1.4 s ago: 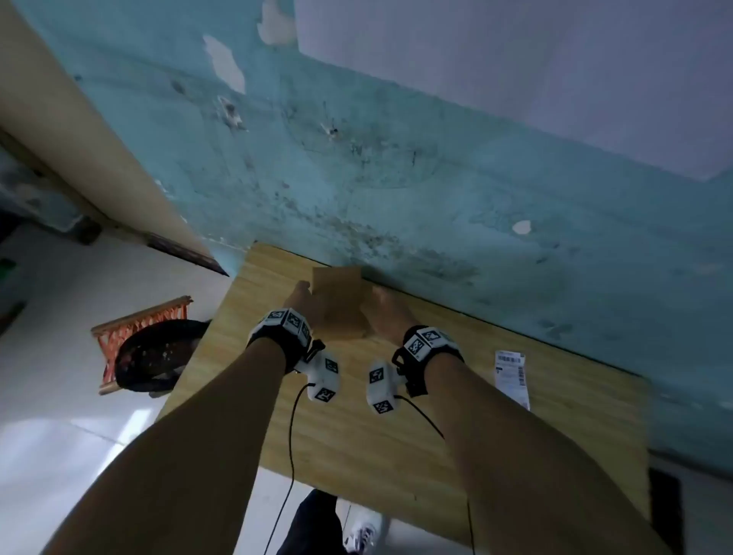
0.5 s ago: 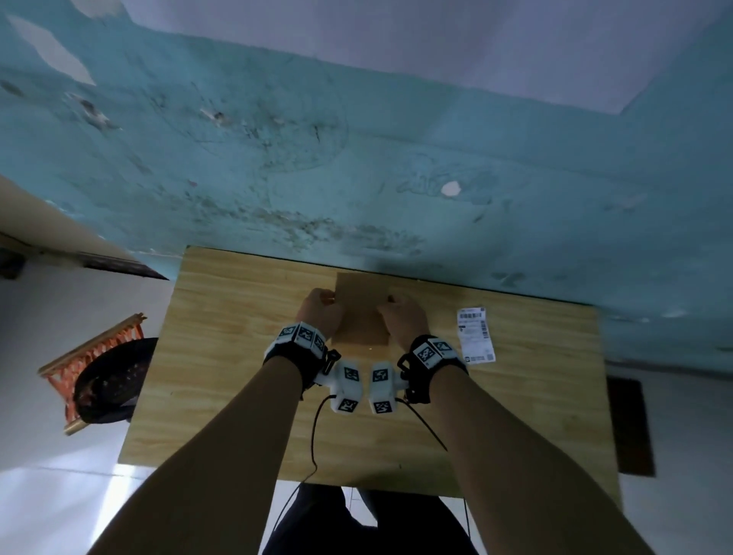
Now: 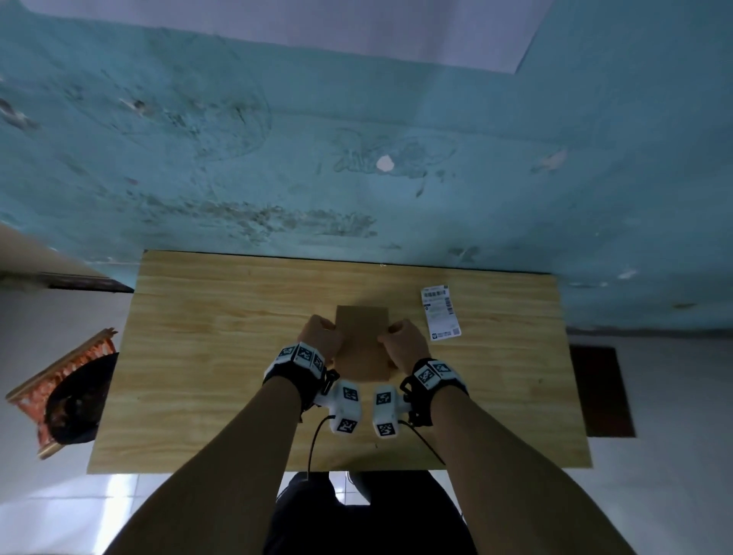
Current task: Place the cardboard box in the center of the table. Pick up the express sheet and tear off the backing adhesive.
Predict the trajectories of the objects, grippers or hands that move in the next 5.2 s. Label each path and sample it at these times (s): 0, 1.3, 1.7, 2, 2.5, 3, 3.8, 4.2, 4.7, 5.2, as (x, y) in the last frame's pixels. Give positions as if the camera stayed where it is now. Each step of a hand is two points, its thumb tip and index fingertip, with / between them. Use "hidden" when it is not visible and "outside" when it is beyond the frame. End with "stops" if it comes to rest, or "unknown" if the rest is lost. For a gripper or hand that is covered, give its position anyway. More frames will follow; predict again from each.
white printed express label: (441, 312) (424, 294) (378, 276) (355, 286) (333, 291) (330, 307) (342, 292) (342, 310) (345, 315) (350, 315)
left hand: (343, 334)/(334, 331) (311, 300)/(308, 306) (325, 278)/(329, 285) (318, 282)/(320, 283) (322, 286)/(317, 290) (323, 280)/(321, 292) (323, 282)/(327, 289) (334, 290)/(333, 294) (333, 285)/(330, 291) (344, 289)/(337, 296)
right hand: (376, 335)/(385, 336) (428, 315)/(427, 322) (409, 282)/(409, 281) (391, 286)/(392, 285) (323, 294)/(323, 282) (330, 288)/(334, 290) (352, 282)/(346, 285) (342, 276)/(341, 290) (347, 283)/(345, 287) (347, 291)/(343, 296)

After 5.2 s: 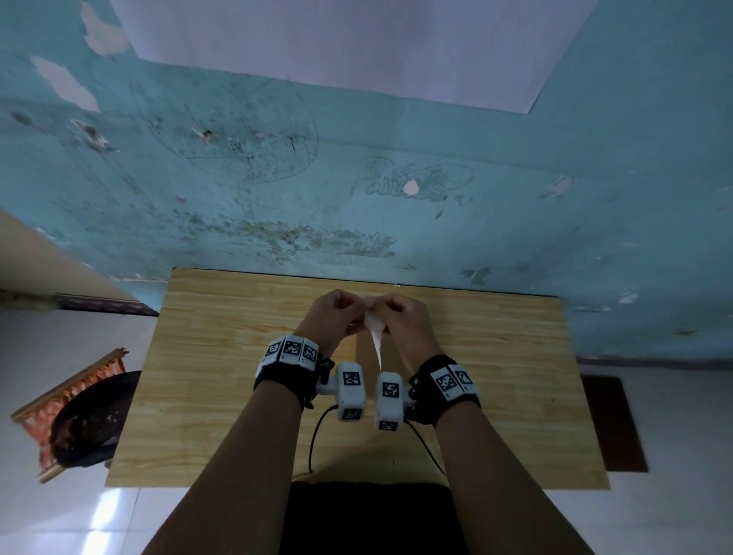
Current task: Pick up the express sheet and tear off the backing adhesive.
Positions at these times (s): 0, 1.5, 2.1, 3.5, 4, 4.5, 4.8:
white printed express label: (374, 326) (369, 316) (368, 327) (377, 317) (385, 315) (387, 321) (390, 320)
white backing paper: hidden hidden hidden (354, 320) (342, 316) (342, 321) (337, 319)
left hand: (370, 300)/(363, 306) (355, 302)/(362, 309) (364, 295)/(370, 314) (341, 294)/(346, 319) (319, 295)/(327, 317) (318, 301)/(327, 320) (308, 302)/(319, 320)
right hand: (372, 303)/(368, 308) (380, 296)/(365, 309) (369, 290)/(364, 317) (391, 292)/(387, 319) (410, 295)/(404, 316) (411, 302)/(407, 321) (419, 304)/(415, 327)

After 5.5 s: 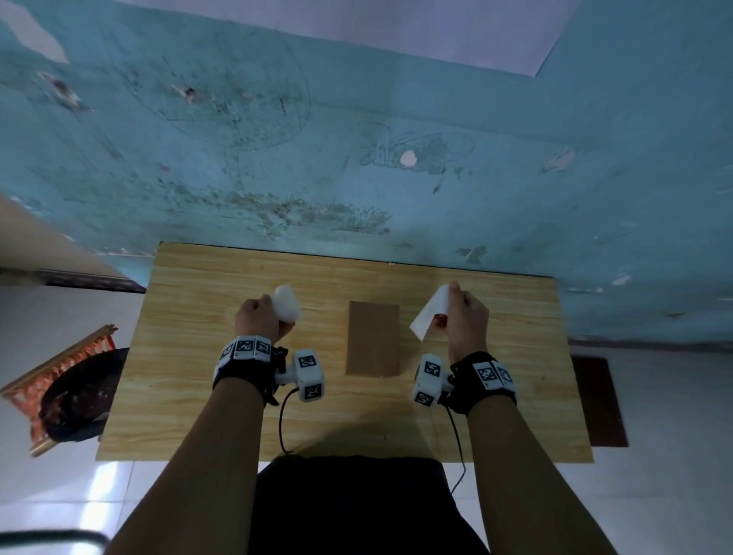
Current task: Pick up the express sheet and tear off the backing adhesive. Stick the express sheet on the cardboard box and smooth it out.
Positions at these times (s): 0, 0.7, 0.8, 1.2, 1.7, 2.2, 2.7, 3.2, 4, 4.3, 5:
white printed express label: (431, 312) (403, 314) (403, 315) (412, 314) (397, 333) (379, 332) (374, 337) (377, 334) (373, 331) (372, 331) (370, 297)
white backing paper: (285, 303) (284, 304) (282, 313) (287, 341) stops
left hand: (278, 297)/(266, 306) (271, 297)/(274, 304) (266, 296)/(275, 309) (309, 288)/(307, 290) (396, 344)/(389, 323) (362, 314)/(364, 320) (367, 312)/(360, 329) (363, 309)/(360, 316) (372, 303)/(354, 314) (369, 305)/(354, 314) (353, 309)/(346, 318)
right hand: (454, 284)/(440, 298) (424, 281)/(413, 292) (426, 278)/(415, 292) (422, 270)/(418, 296) (396, 293)/(405, 321) (407, 284)/(395, 316) (384, 316)/(385, 317) (384, 308)/(390, 310) (377, 305)/(384, 308) (376, 306)/(385, 308) (391, 310)/(401, 310)

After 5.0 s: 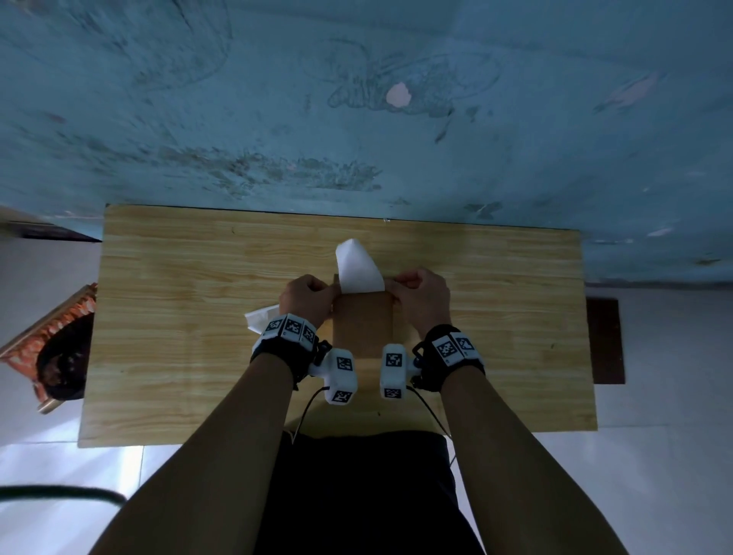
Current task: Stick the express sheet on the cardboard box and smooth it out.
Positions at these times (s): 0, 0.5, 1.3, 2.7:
white printed express label: (359, 269) (367, 282) (365, 317) (367, 324)
left hand: (338, 285)/(330, 294) (345, 294)/(344, 290) (351, 339)/(343, 345) (367, 359)/(338, 362)
right hand: (384, 283)/(395, 282) (380, 288)/(379, 275) (384, 319)/(388, 328) (376, 357)/(404, 338)

